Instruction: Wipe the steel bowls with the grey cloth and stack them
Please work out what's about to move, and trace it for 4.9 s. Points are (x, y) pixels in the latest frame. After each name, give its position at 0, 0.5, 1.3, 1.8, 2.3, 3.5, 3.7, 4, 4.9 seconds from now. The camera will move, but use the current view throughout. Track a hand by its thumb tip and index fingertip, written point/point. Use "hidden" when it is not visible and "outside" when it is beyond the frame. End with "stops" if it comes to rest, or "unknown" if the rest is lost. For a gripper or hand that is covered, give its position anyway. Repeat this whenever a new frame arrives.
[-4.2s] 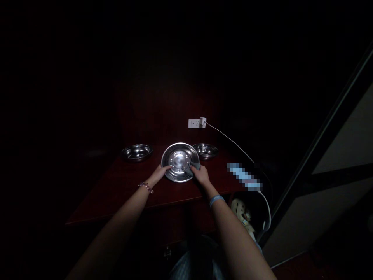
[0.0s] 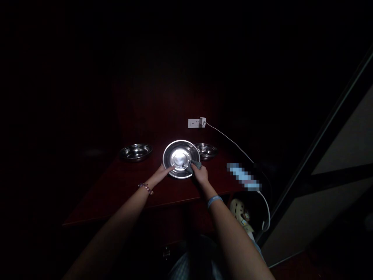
left hand: (174, 165)/(172, 156) (170, 159)/(168, 157) (172, 162)/(172, 158) (168, 158)/(167, 156) (162, 153)/(166, 155) unknown

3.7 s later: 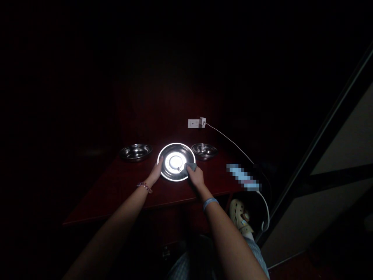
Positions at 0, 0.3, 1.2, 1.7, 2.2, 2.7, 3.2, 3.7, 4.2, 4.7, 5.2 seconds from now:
left hand: (164, 156)/(167, 155) (166, 158)/(167, 156) (166, 159)/(167, 157) (167, 159)/(167, 158) (166, 159)/(168, 158) (166, 159)/(167, 159) (167, 159)/(167, 158) (167, 160)/(167, 158) (167, 159)/(167, 157) (171, 161)/(171, 156) (173, 162)/(172, 157)

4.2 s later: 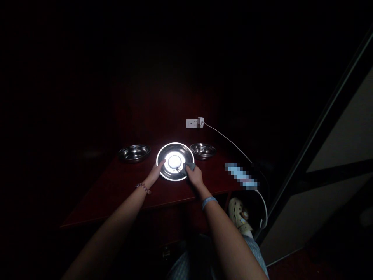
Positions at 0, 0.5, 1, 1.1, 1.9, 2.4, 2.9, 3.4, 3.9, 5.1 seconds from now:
left hand: (165, 159)/(166, 157) (170, 161)/(170, 156) (172, 162)/(171, 157) (171, 162)/(170, 157) (169, 159)/(168, 156) (175, 166)/(173, 157) (169, 163)/(170, 160) (165, 159)/(166, 162) unknown

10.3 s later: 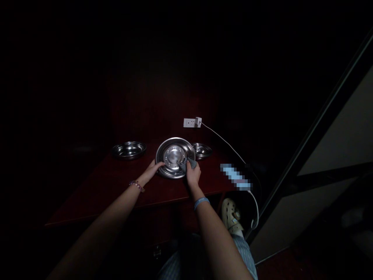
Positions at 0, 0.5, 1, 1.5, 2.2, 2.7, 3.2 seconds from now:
round steel bowl: (175, 158) (174, 158) (174, 159) (174, 159) (173, 159) (173, 160) (166, 153)
grey cloth: (189, 164) (188, 164) (187, 165) (187, 166) (187, 165) (190, 161) (196, 161)
left hand: (165, 162)/(165, 159) (167, 161)/(168, 156) (166, 161)/(169, 159) (167, 161)/(169, 160) (162, 157)/(164, 156) (159, 154)/(162, 153) (150, 150)/(157, 149)
right hand: (188, 161)/(187, 161) (186, 161)/(186, 161) (186, 163)/(186, 163) (185, 163)/(186, 163) (185, 162)/(185, 163) (189, 156)/(189, 159) (207, 158)/(192, 153)

